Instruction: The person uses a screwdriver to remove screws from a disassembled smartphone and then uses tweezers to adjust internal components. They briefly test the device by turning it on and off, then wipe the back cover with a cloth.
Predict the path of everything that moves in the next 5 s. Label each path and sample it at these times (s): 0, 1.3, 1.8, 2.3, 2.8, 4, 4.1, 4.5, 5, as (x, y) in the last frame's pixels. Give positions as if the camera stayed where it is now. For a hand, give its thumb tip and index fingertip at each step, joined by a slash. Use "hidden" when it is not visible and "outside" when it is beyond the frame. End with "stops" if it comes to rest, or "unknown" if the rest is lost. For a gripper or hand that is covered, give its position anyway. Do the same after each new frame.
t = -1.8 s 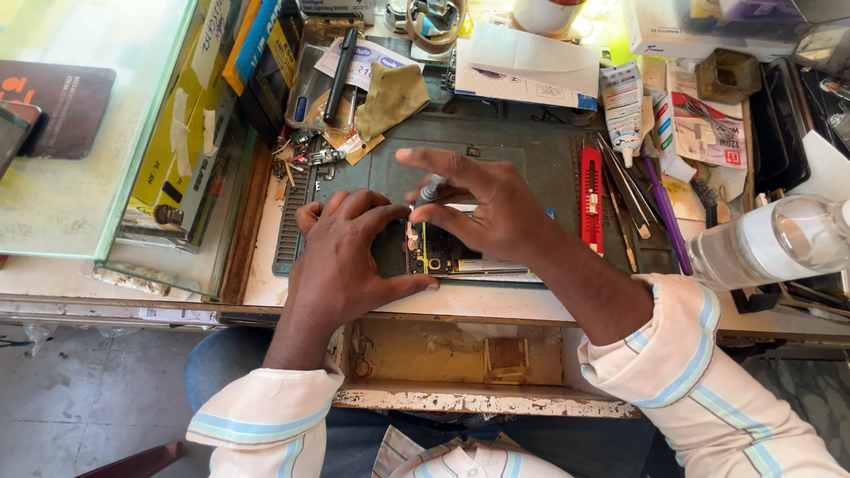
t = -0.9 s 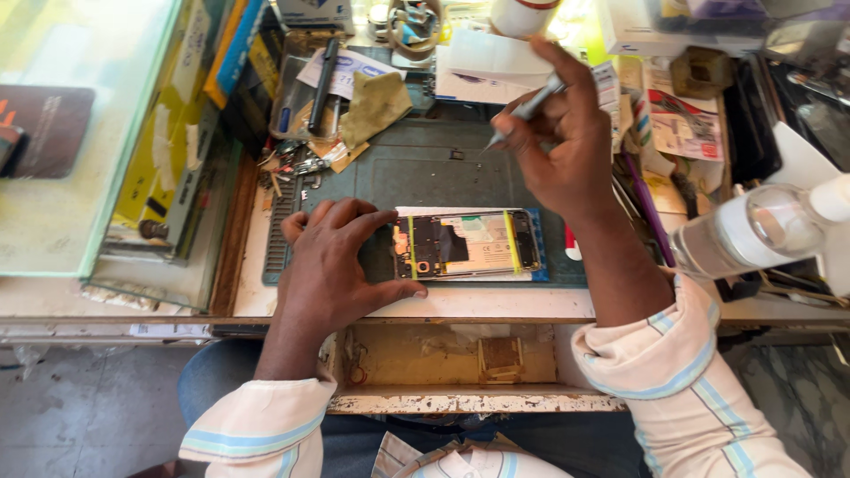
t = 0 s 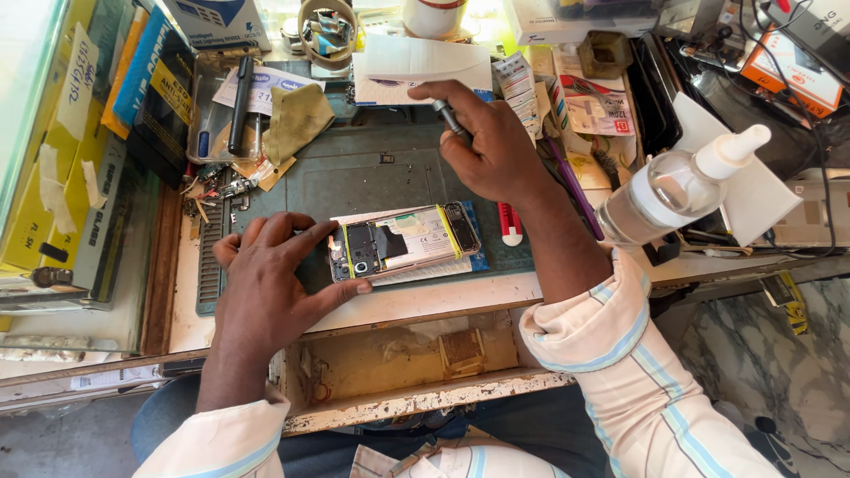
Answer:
grey precision screwdriver: (454, 123) (457, 108) (435, 124) (418, 138) (403, 145) (343, 207) (342, 210) (351, 198) (358, 218)
left hand: (369, 299)/(332, 227) (374, 304)/(330, 227) (373, 305)/(329, 224) (370, 300)/(330, 226) (369, 306)/(327, 220) (324, 255)/(319, 249) (323, 254)/(319, 248) (327, 255)/(319, 226) (362, 312)/(326, 225)
right hand: (450, 137)/(417, 93) (437, 117)/(453, 47) (417, 142)/(421, 91) (403, 154)/(405, 107) (388, 158)/(397, 101) (342, 230)/(336, 183) (340, 233)/(333, 186) (346, 221)/(344, 165) (354, 236)/(338, 190)

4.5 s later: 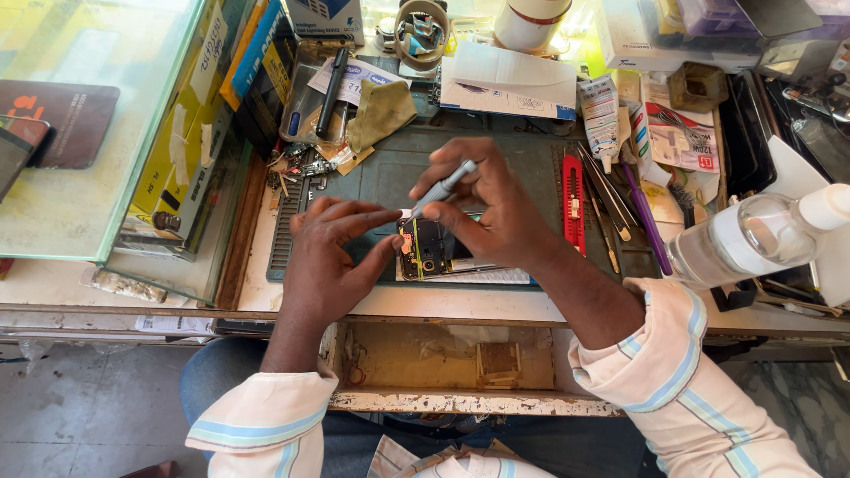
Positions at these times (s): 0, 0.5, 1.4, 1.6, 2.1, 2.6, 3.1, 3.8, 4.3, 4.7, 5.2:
grey precision screwdriver: (440, 191) (443, 211) (439, 215) (434, 223) (424, 237) (418, 238) (421, 232) (425, 233) (436, 212) (509, 129) (518, 121)
left hand: (402, 242)/(398, 214) (425, 302)/(403, 215) (413, 291)/(402, 215) (412, 288)/(402, 217) (412, 288)/(405, 215) (412, 287)/(407, 222) (409, 287)/(398, 241) (413, 288)/(404, 222) (413, 287)/(400, 211) (414, 291)/(407, 212) (414, 294)/(408, 213)
right hand: (429, 212)/(440, 160) (434, 228)/(430, 182) (432, 233)/(424, 190) (426, 246)/(414, 201) (419, 262)/(405, 223) (422, 265)/(393, 217) (432, 253)/(398, 211) (423, 261)/(394, 209) (428, 232)/(414, 174) (493, 139)/(535, 76) (501, 127)/(552, 65)

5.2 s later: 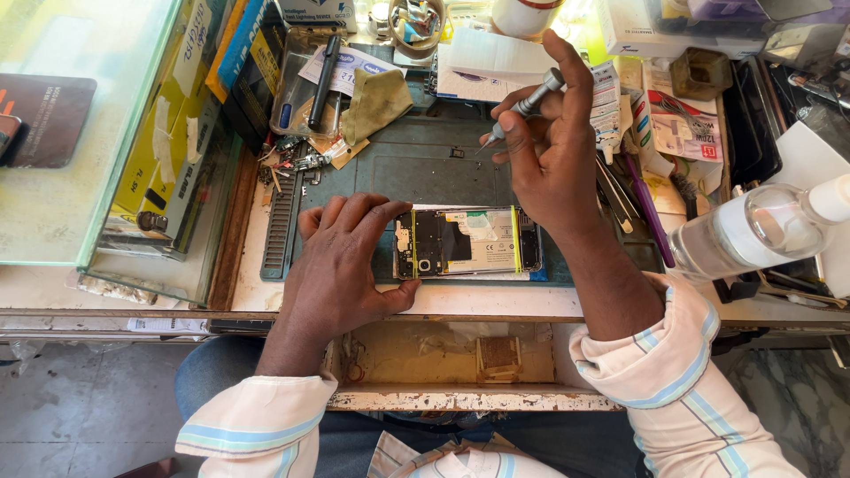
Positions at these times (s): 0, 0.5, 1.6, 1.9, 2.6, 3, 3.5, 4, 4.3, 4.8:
grey precision screwdriver: (519, 112) (510, 122) (481, 145) (437, 183) (430, 186) (434, 178) (460, 177) (437, 209) (431, 212) (418, 227)
left hand: (411, 292)/(404, 208) (412, 289)/(398, 211) (423, 294)/(400, 205) (405, 249)/(395, 223) (392, 236)/(388, 228) (396, 239)/(392, 210) (419, 243)/(397, 214) (413, 245)/(401, 213) (410, 243)/(398, 214) (408, 242)/(386, 240)
right hand: (501, 117)/(556, 51) (495, 128)/(518, 61) (468, 149)/(484, 95) (431, 188)/(447, 149) (424, 196)/(442, 160) (429, 189)/(447, 154) (449, 181)/(464, 140) (424, 224)/(429, 188) (418, 228)/(421, 192) (423, 249)/(399, 206)

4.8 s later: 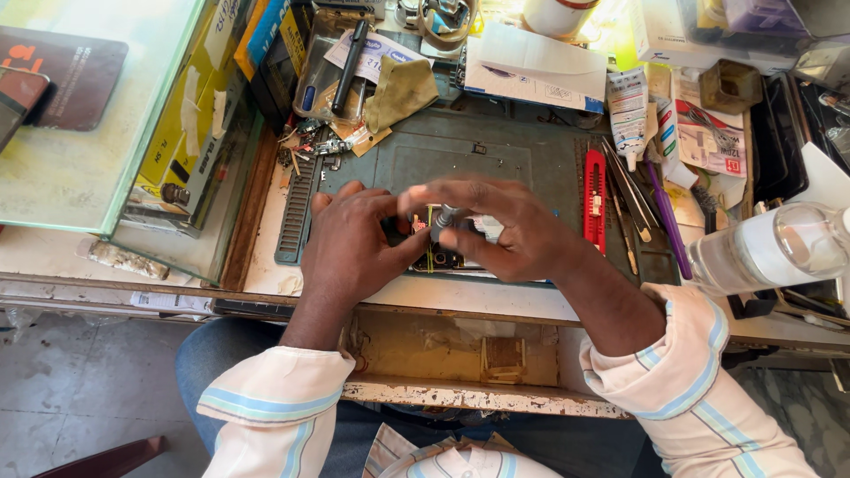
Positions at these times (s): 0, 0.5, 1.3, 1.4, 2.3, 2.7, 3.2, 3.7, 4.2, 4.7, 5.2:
grey precision screwdriver: (445, 219) (449, 219) (447, 219) (451, 215) (514, 147) (528, 136) (570, 105) (564, 108) (536, 127) (536, 129) (469, 174)
left hand: (426, 235)/(403, 232) (428, 240)/(407, 229) (429, 235)/(415, 214) (429, 238)/(415, 215) (446, 302)/(424, 195) (431, 292)/(421, 205) (433, 291)/(429, 198) (435, 295)/(427, 201) (431, 290)/(421, 209) (437, 290)/(424, 203) (416, 239)/(422, 213)
right hand: (448, 241)/(429, 197) (445, 241)/(426, 186) (440, 242)/(422, 190) (444, 244)/(429, 187) (494, 155)/(523, 84) (506, 142)/(540, 75) (552, 107)/(609, 45) (547, 111)/(596, 45) (521, 132)/(545, 79) (517, 134)/(542, 85) (454, 191)/(468, 136)

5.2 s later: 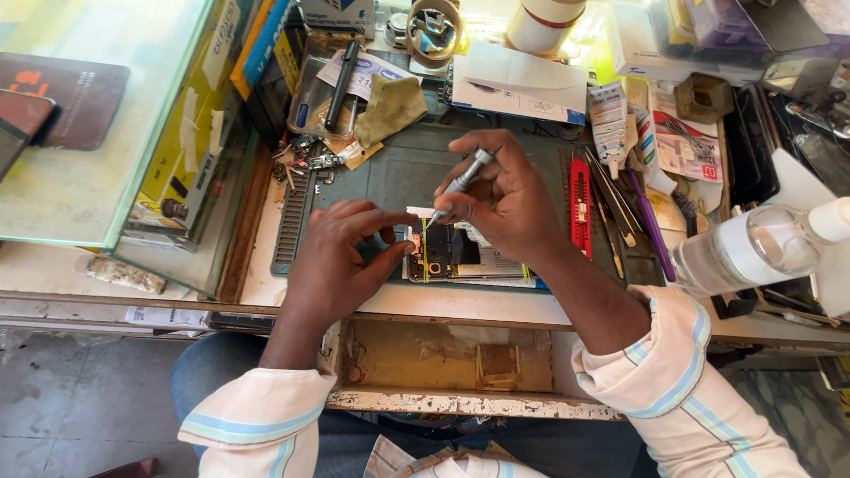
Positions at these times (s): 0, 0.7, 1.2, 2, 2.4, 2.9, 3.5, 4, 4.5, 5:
grey precision screwdriver: (458, 185) (447, 196) (441, 202) (436, 213) (432, 221) (429, 232) (429, 235) (433, 236) stops
left hand: (409, 248)/(414, 223) (405, 245)/(404, 237) (402, 241)/(405, 233) (431, 308)/(411, 203) (428, 303)/(411, 215) (430, 302)/(407, 224) (432, 298)/(409, 221) (435, 305)/(411, 231) stops
right hand: (444, 201)/(456, 148) (439, 209)/(455, 166) (437, 220)/(438, 172) (428, 233)/(424, 178) (423, 242)/(415, 184) (421, 263)/(406, 207) (423, 269)/(409, 206) (424, 270)/(410, 208) (429, 270)/(413, 200) (429, 263)/(412, 197)

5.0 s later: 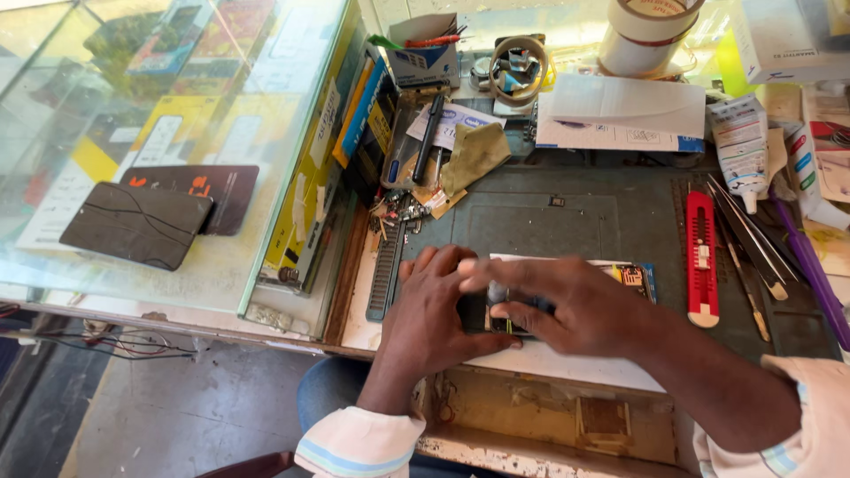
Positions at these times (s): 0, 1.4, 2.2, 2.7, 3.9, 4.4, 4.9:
grey precision screwdriver: (501, 292) (572, 224) (553, 264) (563, 275) (558, 267) (557, 265) (569, 231)
right hand: (495, 320)/(472, 258) (549, 240)/(553, 177) (543, 272)/(524, 239) (533, 301)/(539, 272) (539, 282)/(541, 261) (542, 281)/(538, 261) (555, 238)/(557, 229)

